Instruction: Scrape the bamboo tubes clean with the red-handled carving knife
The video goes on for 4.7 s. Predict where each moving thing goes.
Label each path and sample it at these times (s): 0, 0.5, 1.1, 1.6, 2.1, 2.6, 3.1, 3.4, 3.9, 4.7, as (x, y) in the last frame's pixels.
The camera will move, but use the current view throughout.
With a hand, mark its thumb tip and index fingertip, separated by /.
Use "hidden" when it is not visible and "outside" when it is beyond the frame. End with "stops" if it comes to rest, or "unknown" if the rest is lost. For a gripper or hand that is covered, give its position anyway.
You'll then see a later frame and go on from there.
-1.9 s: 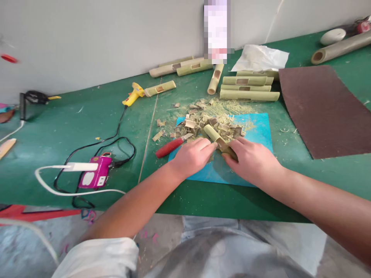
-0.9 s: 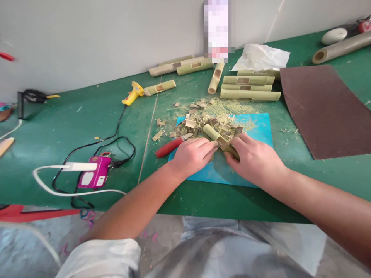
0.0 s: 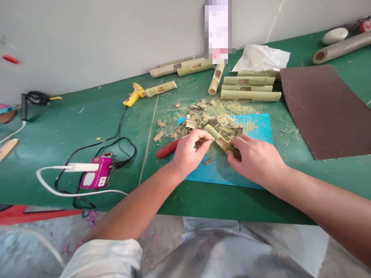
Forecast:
small dark sandpaper scrap: (212, 141) (219, 148) (221, 146) (208, 142) hidden hidden hidden hidden hidden hidden
left hand: (210, 141)/(210, 139) (218, 150)/(216, 150) (220, 152)/(220, 144) (208, 143)/(208, 142) (216, 147)/(218, 146) (216, 148)/(219, 149) stops
right hand: (231, 151)/(235, 151) (222, 152)/(224, 148) (227, 150)/(224, 151) (227, 156)/(233, 153) (227, 152)/(233, 153) stops

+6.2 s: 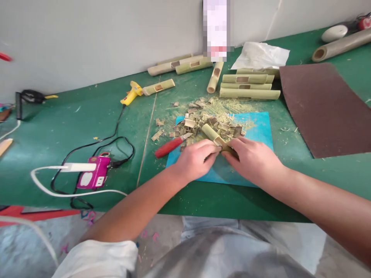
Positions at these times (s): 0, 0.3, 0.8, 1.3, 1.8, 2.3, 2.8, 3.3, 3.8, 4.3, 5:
left hand: (216, 149)/(219, 149) (215, 148)/(218, 148) (215, 148)/(219, 148) (215, 149)/(219, 149) (214, 148)/(218, 148) (211, 144)/(215, 144) (215, 146)/(218, 148) (216, 149)/(219, 152) (215, 142)/(218, 143) (207, 143)/(212, 142) (209, 139)/(209, 139)

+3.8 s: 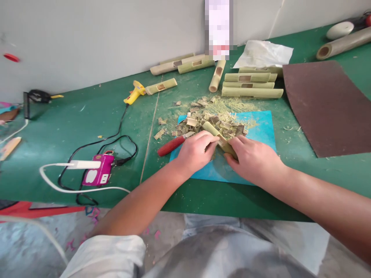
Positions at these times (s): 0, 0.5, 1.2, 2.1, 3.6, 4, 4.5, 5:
green bamboo tube with a rectangular notch: (221, 140) (219, 141) (220, 140) (220, 139) (226, 136) (237, 120) (222, 127) (218, 132)
small dark sandpaper scrap: hidden hidden (212, 137) (210, 138) (192, 123) (192, 123) (211, 132) (214, 134)
left hand: (216, 141)/(220, 142) (209, 142)/(214, 142) (210, 138)/(210, 138) (211, 139)/(210, 138) (193, 127)/(189, 118) (191, 128)/(188, 124) (211, 135)/(211, 132) (214, 136)/(216, 132)
right hand: (230, 153)/(233, 152) (229, 152)/(232, 151) (228, 153)/(232, 149) (225, 152)/(230, 144) (226, 113)/(221, 120) (249, 134)/(256, 133) (231, 144)/(241, 146) (224, 148)/(230, 145)

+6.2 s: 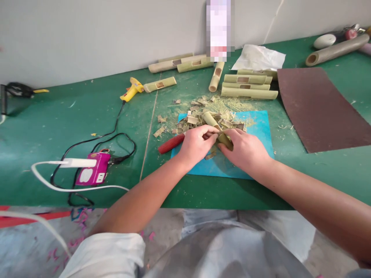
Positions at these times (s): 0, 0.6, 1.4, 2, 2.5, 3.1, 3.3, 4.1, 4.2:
left hand: (217, 136)/(219, 134) (216, 136)/(219, 136) (217, 137)/(219, 137) (217, 137)/(219, 138) (217, 138)/(219, 138) (217, 141)/(220, 136) (218, 143)/(221, 137) (214, 134)/(215, 134) (213, 134)/(217, 133)

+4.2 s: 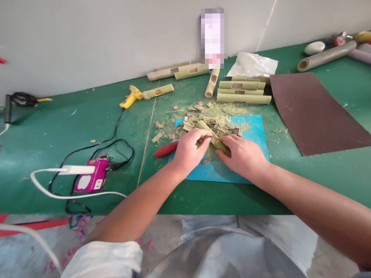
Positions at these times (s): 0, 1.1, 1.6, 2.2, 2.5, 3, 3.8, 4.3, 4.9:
left hand: (208, 139)/(212, 137) (217, 144)/(216, 137) (215, 145)/(219, 143) (216, 142)/(214, 147) (216, 142)/(218, 142) (215, 143)/(217, 144) (215, 141)/(219, 143) (211, 144)/(216, 144) (211, 145)/(213, 145)
right hand: (220, 150)/(221, 145) (219, 156)/(223, 153) stops

